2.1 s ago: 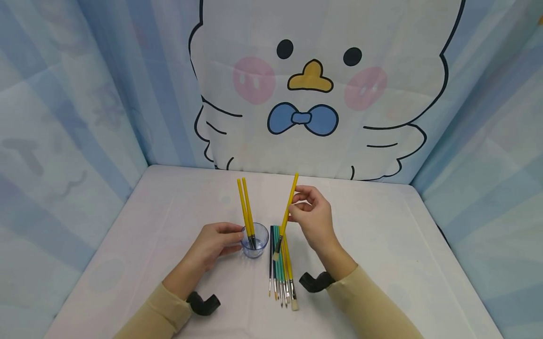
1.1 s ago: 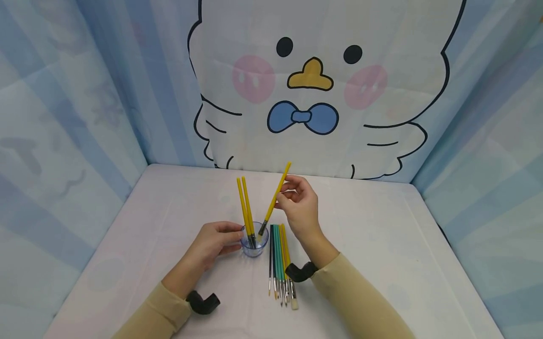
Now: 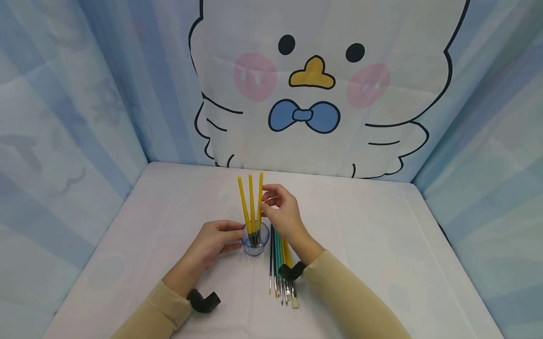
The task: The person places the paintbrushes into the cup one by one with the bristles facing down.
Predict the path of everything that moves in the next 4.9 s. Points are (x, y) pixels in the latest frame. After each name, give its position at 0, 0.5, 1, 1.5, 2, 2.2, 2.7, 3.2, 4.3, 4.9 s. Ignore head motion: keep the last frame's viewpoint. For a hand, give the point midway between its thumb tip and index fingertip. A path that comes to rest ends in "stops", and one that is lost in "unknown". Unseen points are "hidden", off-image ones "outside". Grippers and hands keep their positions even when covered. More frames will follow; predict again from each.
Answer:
right hand: (263, 195) (258, 197) (256, 198) (258, 199) (264, 200) (266, 201) (271, 205) (279, 209) (292, 218) (292, 223)

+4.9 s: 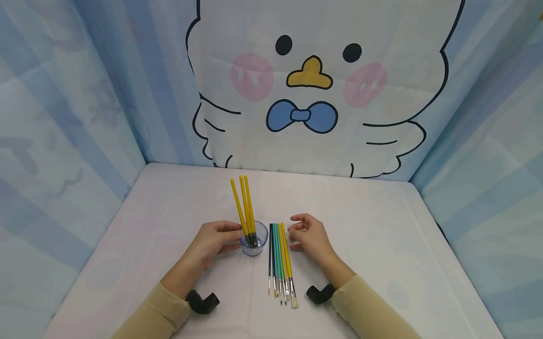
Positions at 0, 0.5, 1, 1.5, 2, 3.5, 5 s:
wide flat yellow paintbrush: (288, 266) (288, 266) (288, 266) (288, 266) (290, 266) (291, 264) (284, 246)
right hand: (291, 223) (289, 229) (289, 237) (287, 243) (289, 243) (289, 242) (286, 225)

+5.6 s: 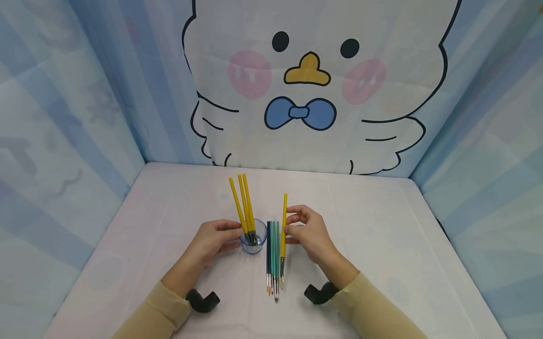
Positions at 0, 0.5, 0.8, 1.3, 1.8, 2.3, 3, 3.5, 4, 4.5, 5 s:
wide flat yellow paintbrush: (283, 239) (282, 233) (282, 227) (280, 220) (280, 210) (280, 201) (276, 198) (267, 203) (264, 204) (260, 207) (257, 208)
right hand: (286, 218) (284, 213) (286, 207) (284, 202) (285, 194) (288, 186) (282, 185) (272, 190) (267, 191) (262, 194) (259, 195)

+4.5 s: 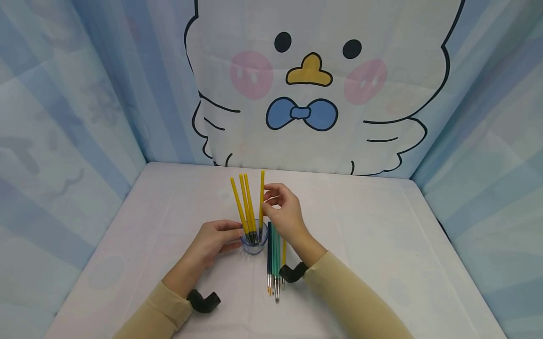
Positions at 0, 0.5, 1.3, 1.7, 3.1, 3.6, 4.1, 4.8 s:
right hand: (264, 195) (260, 196) (256, 197) (255, 198) (265, 201) (276, 205) (284, 210) (293, 217)

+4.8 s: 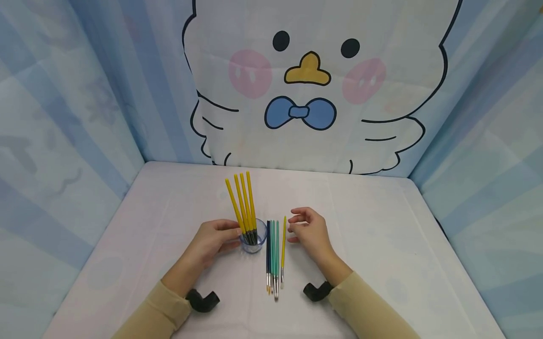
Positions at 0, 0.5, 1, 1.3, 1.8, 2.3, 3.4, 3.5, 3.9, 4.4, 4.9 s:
thin yellow paintbrush: (283, 251) (283, 251) (283, 251) (283, 251) (283, 251) (286, 252) (291, 251) (291, 249) (292, 248) (287, 237) (285, 227)
right hand: (292, 216) (288, 227) (285, 231) (285, 231) (285, 231) (289, 231) (288, 231) (288, 231) (288, 229) (287, 218) (288, 208)

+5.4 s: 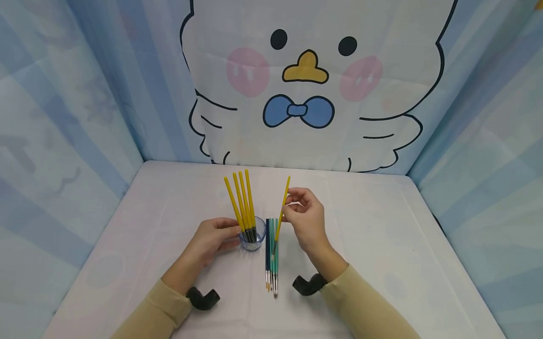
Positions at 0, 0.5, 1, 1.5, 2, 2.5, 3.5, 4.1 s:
thin yellow paintbrush: (281, 216) (281, 205) (277, 200) (272, 201) (266, 205) (261, 209) (256, 209) (256, 209)
right hand: (286, 198) (288, 189) (285, 186) (278, 188) (270, 192) (264, 196) (262, 198) (268, 199)

